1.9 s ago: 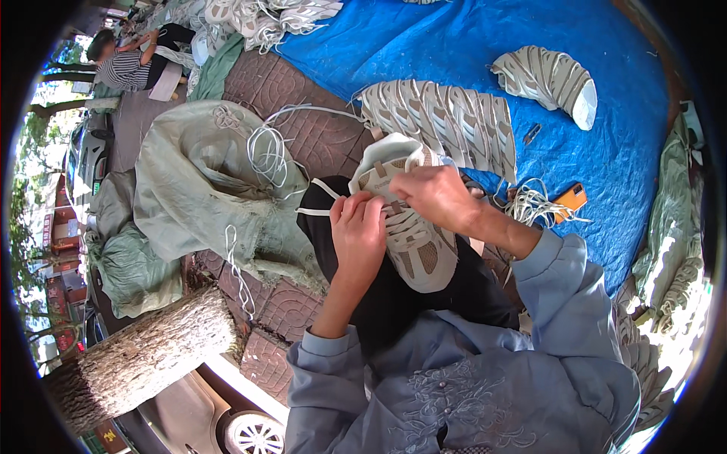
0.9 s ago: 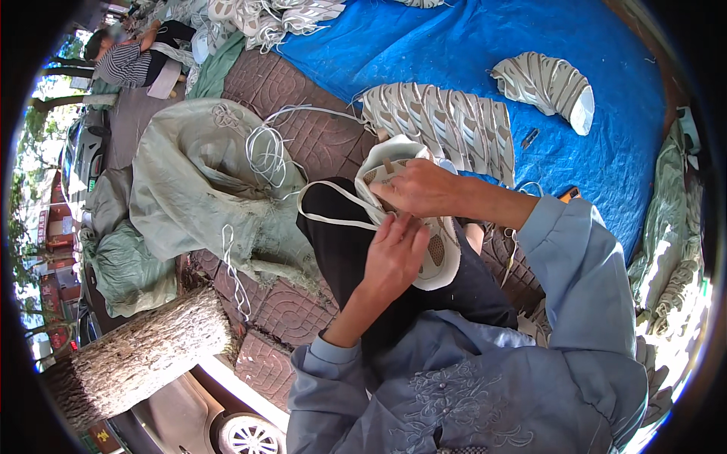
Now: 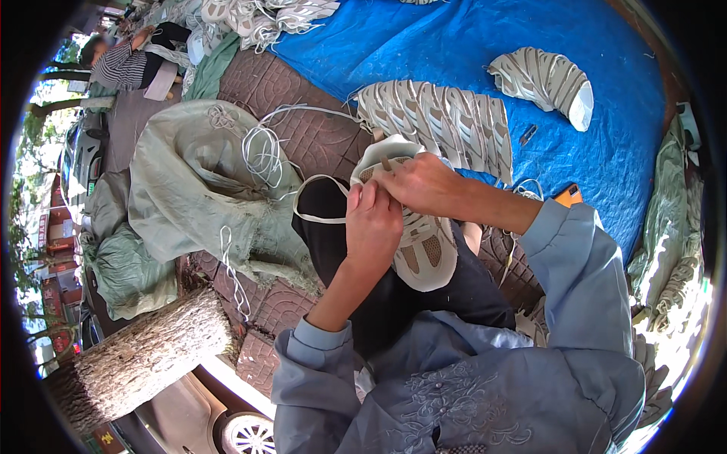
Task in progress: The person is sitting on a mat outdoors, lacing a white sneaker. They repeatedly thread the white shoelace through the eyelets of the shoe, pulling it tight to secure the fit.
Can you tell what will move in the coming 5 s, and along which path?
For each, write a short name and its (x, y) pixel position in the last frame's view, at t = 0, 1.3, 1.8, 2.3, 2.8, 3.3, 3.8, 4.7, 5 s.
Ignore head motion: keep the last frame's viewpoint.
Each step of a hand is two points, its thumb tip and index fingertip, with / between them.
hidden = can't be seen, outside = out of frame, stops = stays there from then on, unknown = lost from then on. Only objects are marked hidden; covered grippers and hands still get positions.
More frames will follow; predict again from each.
white and beige sneaker upper: (411, 219) (409, 211) (402, 207) stops
white flat shoelace: (338, 210) (383, 199) (383, 199) (386, 207) (391, 213) (391, 215) (392, 211) (385, 216) (387, 205)
left hand: (391, 209)/(390, 197) (194, 217)/(193, 212) (155, 264)/(155, 264) (250, 227)/(248, 212) (379, 200)/(377, 195) (375, 192)/(373, 190) (374, 191)/(372, 190) (350, 205)/(352, 205) (319, 194)/(326, 198)
right hand: (398, 189)/(390, 178) (476, 87)/(452, 79) (537, 36)/(520, 22) (427, 194)/(412, 181) (419, 191)/(407, 190) (417, 202)/(399, 192) (418, 181)/(406, 179) (407, 193)/(397, 190) (422, 194)/(414, 183)

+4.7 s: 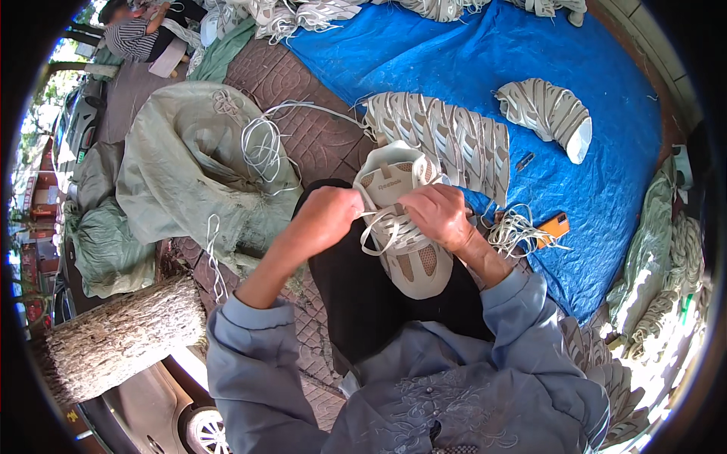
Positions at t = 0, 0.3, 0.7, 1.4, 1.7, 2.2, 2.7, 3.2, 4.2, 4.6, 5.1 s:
white flat shoelace: (389, 222) (392, 212) (391, 212) (405, 209) (409, 201) (415, 197) (407, 203) (405, 203) (396, 214) (391, 213) (377, 230)
left hand: (354, 208)/(356, 208) (326, 193)/(331, 198) (318, 197)/(324, 194) (396, 221)/(396, 216) (391, 209)/(399, 198) (392, 189)/(394, 181) (373, 207)/(378, 192) (370, 211)/(372, 205) (129, 260)/(131, 257) (245, 209)/(254, 200) (368, 231)/(366, 230)
right hand: (412, 203)/(405, 199) (426, 205)/(421, 194) (424, 187)/(412, 182) (466, 153)/(457, 151) (469, 155)/(457, 153) (481, 135)/(471, 133) (501, 100)/(496, 100) (516, 126)/(517, 128) (645, 130)/(642, 125) (432, 173)/(425, 172) (390, 233)/(388, 231)

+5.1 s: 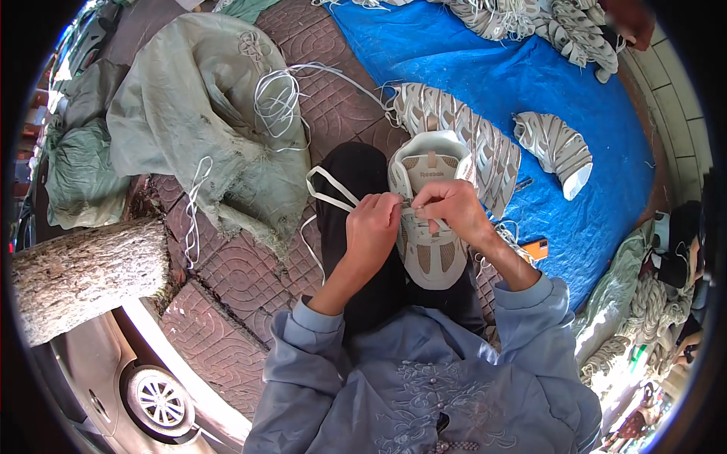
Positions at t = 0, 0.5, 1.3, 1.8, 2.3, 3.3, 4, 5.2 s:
white and beige sneaker upper: (432, 212) (433, 216) (428, 215) (434, 213) (428, 213) (427, 218) (449, 211) (438, 206)
white flat shoelace: (407, 207) (414, 220) (418, 214) (425, 210) (424, 209) (418, 212) (439, 193) (431, 187)
left hand: (396, 206)/(396, 204) (408, 225)/(410, 214) (401, 206)/(392, 205) (419, 185)/(410, 182) (434, 179)/(434, 181) (425, 197)/(421, 200) (254, 129)/(266, 117) (247, 136)/(247, 121)
right hand: (421, 212)/(417, 210) (423, 232)/(419, 228) (447, 223)/(448, 215) (445, 218)/(444, 217) (447, 193)/(448, 192) (442, 204)/(444, 201) (535, 137)/(522, 134) (517, 154)/(510, 153)

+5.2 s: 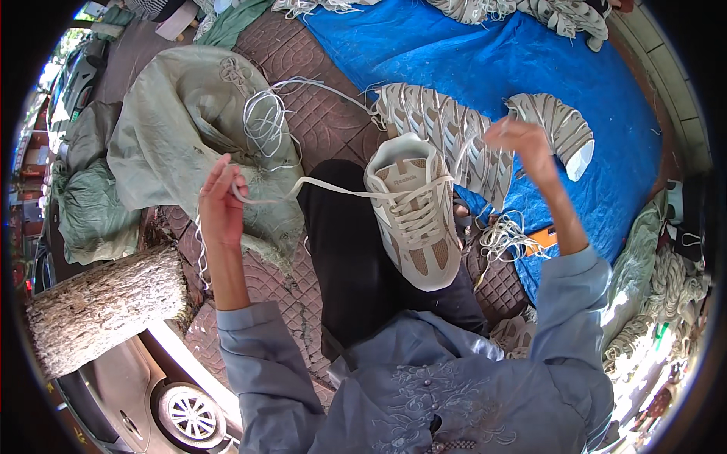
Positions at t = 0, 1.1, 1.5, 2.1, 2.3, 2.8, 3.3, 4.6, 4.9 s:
white and beige sneaker upper: (416, 215) (424, 217) (423, 215) (421, 214) (422, 216) (424, 219) (412, 213) (427, 214) (438, 223)
white flat shoelace: (407, 196) (359, 199) (422, 200) (421, 196) (422, 197) (415, 190) (405, 198) (420, 197) (436, 192)
left hand: (227, 171)/(227, 155) (418, 204)/(418, 194) (411, 199)/(417, 196) (417, 198)/(418, 190) (419, 196)/(419, 186) (416, 200)/(420, 197) (225, 184)/(223, 168) (158, 201)/(164, 186) (167, 191)/(174, 176)
right hand: (499, 147)/(493, 146) (435, 202)/(439, 199) (431, 197)/(430, 186) (431, 190)/(440, 190) (430, 193)/(437, 193) (422, 201)/(425, 193) (434, 194)/(434, 186) (573, 139)/(569, 131) (454, 152)/(449, 148)

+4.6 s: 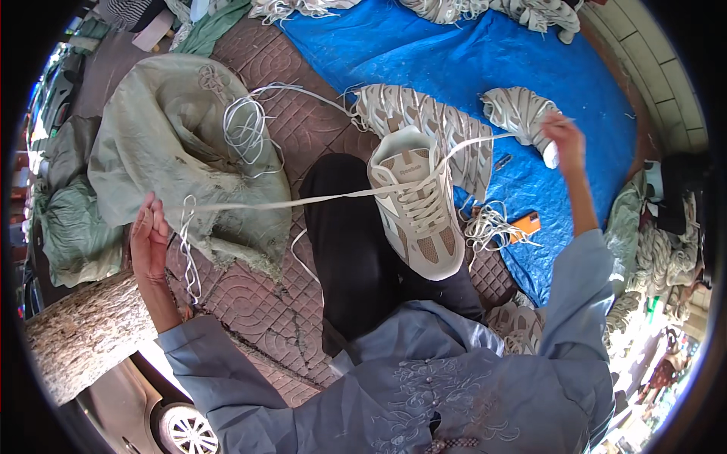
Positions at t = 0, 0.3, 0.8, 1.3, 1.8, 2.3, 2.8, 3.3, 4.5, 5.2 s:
white and beige sneaker upper: (419, 205) (427, 216) (403, 222) (405, 214) stops
white flat shoelace: (411, 190) (423, 186) (390, 202) (389, 197) (385, 211) (394, 203) (394, 203) (401, 200) (403, 213) (402, 210)
left hand: (144, 212)/(150, 196) (153, 201)/(159, 186) (148, 183)/(156, 169) (354, 186)/(355, 182) (370, 208)/(371, 207) (375, 210)/(374, 203) (372, 205)/(373, 206) (390, 186)/(389, 186) (402, 191)/(407, 188) (400, 191)/(405, 190)
right hand: (550, 128)/(546, 120) (438, 147)/(433, 143) (394, 156)/(392, 150) (412, 185)/(406, 180) (395, 205)/(390, 200) (432, 215)/(426, 205) (430, 205)/(425, 191) (427, 199)/(424, 191) (415, 201)/(420, 199) (419, 196)/(420, 195)

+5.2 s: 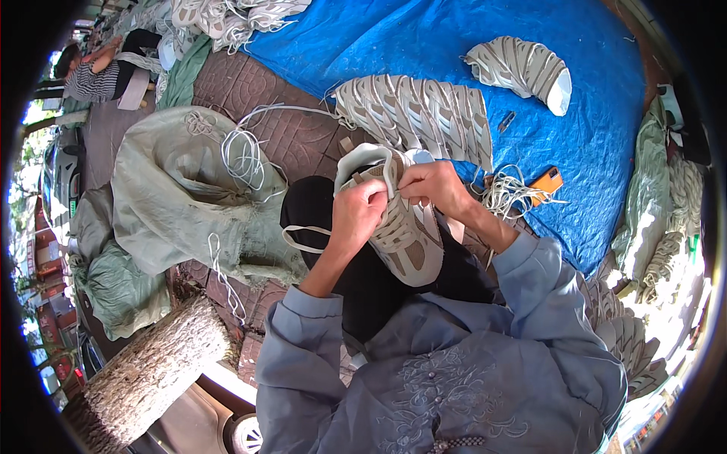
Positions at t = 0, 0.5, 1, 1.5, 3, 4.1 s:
white flat shoelace: (390, 213) (390, 215) (357, 220) (371, 197) (367, 213) (381, 205)
left hand: (383, 194)/(389, 192) (379, 196)/(377, 193) (339, 237)/(347, 234) (203, 223)/(201, 214) (351, 209)/(349, 210) (356, 208)/(353, 204)
right hand: (405, 195)/(405, 193) (403, 194)/(402, 184) (359, 240)/(354, 232) (498, 73)/(492, 78) (374, 210)/(375, 206) (410, 183)/(404, 178)

